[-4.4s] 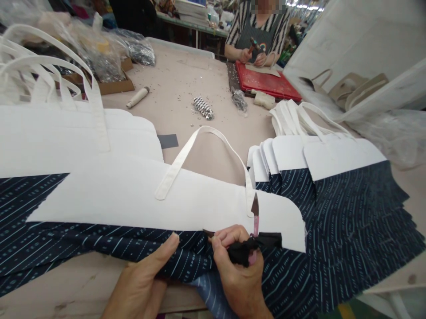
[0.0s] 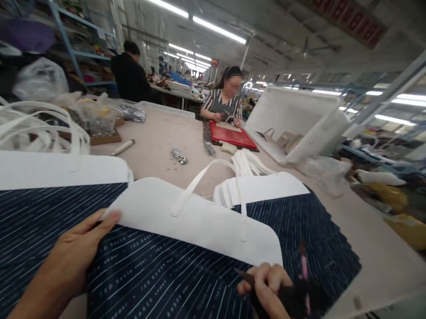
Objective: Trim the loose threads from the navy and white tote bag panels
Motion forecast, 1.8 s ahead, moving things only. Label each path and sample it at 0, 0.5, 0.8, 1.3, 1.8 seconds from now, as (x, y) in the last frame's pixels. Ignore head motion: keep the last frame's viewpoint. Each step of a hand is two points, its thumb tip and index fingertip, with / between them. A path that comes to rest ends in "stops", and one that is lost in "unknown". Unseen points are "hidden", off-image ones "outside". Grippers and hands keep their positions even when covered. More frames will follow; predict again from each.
thread snips bunched with pink tool and black cloth: hidden (206, 289) (197, 266) (193, 271) (195, 271)
navy and white tote bag panel: (186, 248) (169, 255) (159, 259) (140, 266) (136, 274)

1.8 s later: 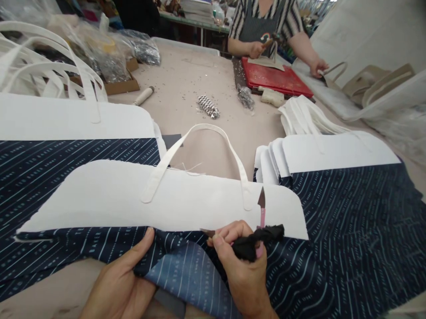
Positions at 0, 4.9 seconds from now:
thread snips bunched with pink tool and black cloth: (250, 245) (266, 261)
navy and white tote bag panel: (181, 230) (361, 189)
left hand: (154, 226)/(151, 212) (120, 240)/(122, 223)
right hand: (218, 234)/(225, 249) (231, 244)/(238, 260)

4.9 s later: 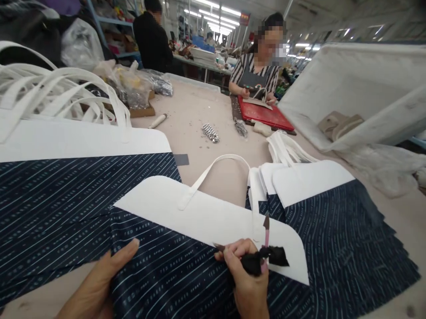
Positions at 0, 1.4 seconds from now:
thread snips bunched with pink tool and black cloth: (256, 261) (262, 279)
left hand: (136, 241)/(134, 229) (174, 259)/(180, 248)
right hand: (228, 247)/(233, 261) (233, 262)/(242, 281)

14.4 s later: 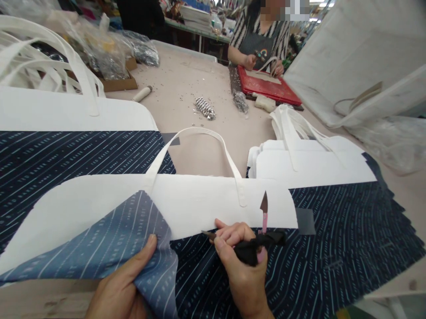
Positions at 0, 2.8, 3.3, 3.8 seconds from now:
thread snips bunched with pink tool and black cloth: (252, 249) hidden outside (254, 253)
navy and white tote bag panel: (180, 232) outside stops
navy and white tote bag panel: (72, 139) hidden hidden (187, 228)

